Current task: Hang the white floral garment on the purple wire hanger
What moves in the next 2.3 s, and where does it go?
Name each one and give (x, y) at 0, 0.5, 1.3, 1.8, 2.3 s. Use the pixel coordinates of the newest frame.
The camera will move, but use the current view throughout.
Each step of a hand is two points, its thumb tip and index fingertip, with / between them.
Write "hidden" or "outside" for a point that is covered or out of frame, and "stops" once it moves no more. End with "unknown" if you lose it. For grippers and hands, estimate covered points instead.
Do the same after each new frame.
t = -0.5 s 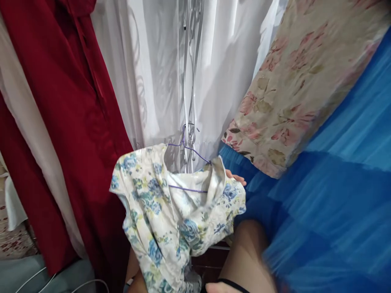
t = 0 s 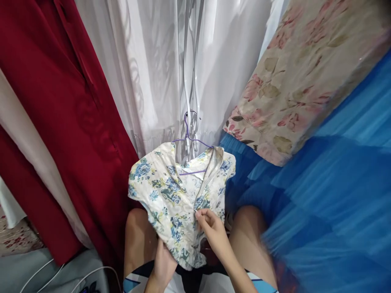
white floral garment: (180, 202) (180, 201) (185, 195) (184, 192) (188, 186)
left hand: (167, 230)/(179, 220) (172, 225)/(164, 217) (187, 218)/(190, 219) (188, 153)/(188, 156) (134, 161)/(135, 169)
right hand: (197, 213)/(197, 218) (192, 209)/(195, 220) (190, 150)/(190, 157) (190, 156)/(192, 164) (179, 194)/(183, 203)

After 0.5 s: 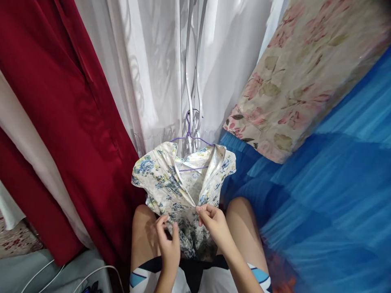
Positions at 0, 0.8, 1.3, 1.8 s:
white floral garment: (183, 199) (189, 193) (188, 190) (191, 184)
left hand: (175, 223)/(167, 215) (191, 216)/(193, 216) (192, 151)/(191, 154) (136, 160)/(138, 168)
right hand: (196, 206)/(199, 218) (194, 148)/(194, 155) (194, 154)/(195, 162) (183, 192)/(188, 201)

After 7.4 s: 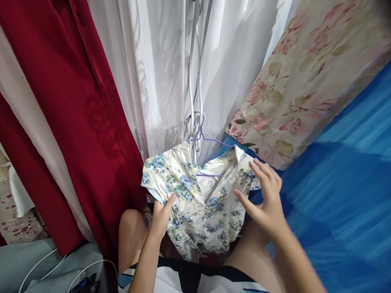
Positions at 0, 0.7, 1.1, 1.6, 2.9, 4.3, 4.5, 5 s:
white floral garment: (199, 199) (207, 195) (207, 190) (204, 196) (218, 214) (225, 199) (214, 197) (198, 191)
purple wire hanger: (203, 155) (203, 155) (203, 155) (203, 155) (203, 155) (203, 155) (203, 155) (197, 146)
left hand: (173, 195)/(167, 185) (188, 219)/(184, 211) (203, 225)/(207, 227) (189, 173)/(190, 162) (204, 194)/(207, 196) (198, 204)/(192, 209) (175, 190)/(173, 191) (157, 146)/(159, 142)
right hand: (237, 190)/(245, 170) (195, 215)/(197, 225) (206, 167)/(206, 174) (204, 157)/(203, 163) (218, 219)/(218, 203) (238, 141)/(241, 145) (229, 147)/(229, 150) (229, 152)/(224, 152)

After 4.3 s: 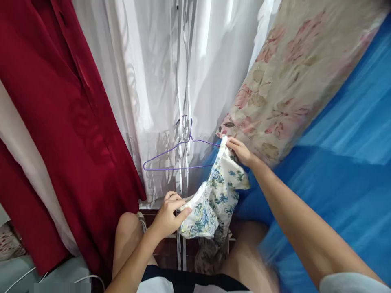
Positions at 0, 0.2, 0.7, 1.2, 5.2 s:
white floral garment: (215, 203) (204, 202) (189, 196) (191, 196) hidden
left hand: (188, 210)/(183, 216) (166, 196)/(164, 197) (148, 151)/(150, 147) (148, 149)/(149, 148) unknown
right hand: (227, 145)/(230, 149) (218, 151)/(219, 154) (218, 156)/(213, 156) (215, 158)/(212, 158) unknown

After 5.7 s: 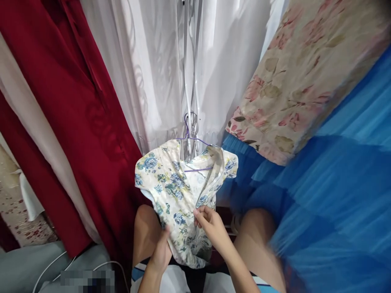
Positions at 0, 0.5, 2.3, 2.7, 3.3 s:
white floral garment: (183, 199) (188, 189) (192, 197) (211, 224) (220, 207)
left hand: (178, 224)/(177, 213) (187, 227)/(181, 214) (145, 171)/(145, 174) (199, 196)/(205, 200) unknown
right hand: (195, 211)/(196, 217) (192, 219)/(195, 230) (192, 195)/(193, 199) (201, 215)/(196, 219) (237, 160)/(244, 165)

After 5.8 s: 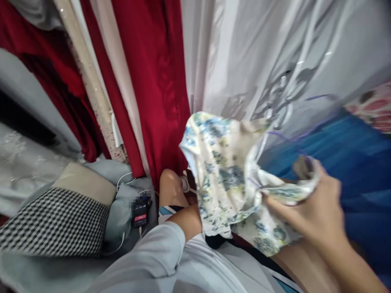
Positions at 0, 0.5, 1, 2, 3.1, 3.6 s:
white floral garment: hidden (255, 151) (262, 182) (275, 176) (267, 176) (271, 162)
purple wire hanger: hidden hidden (286, 133) (296, 123) stops

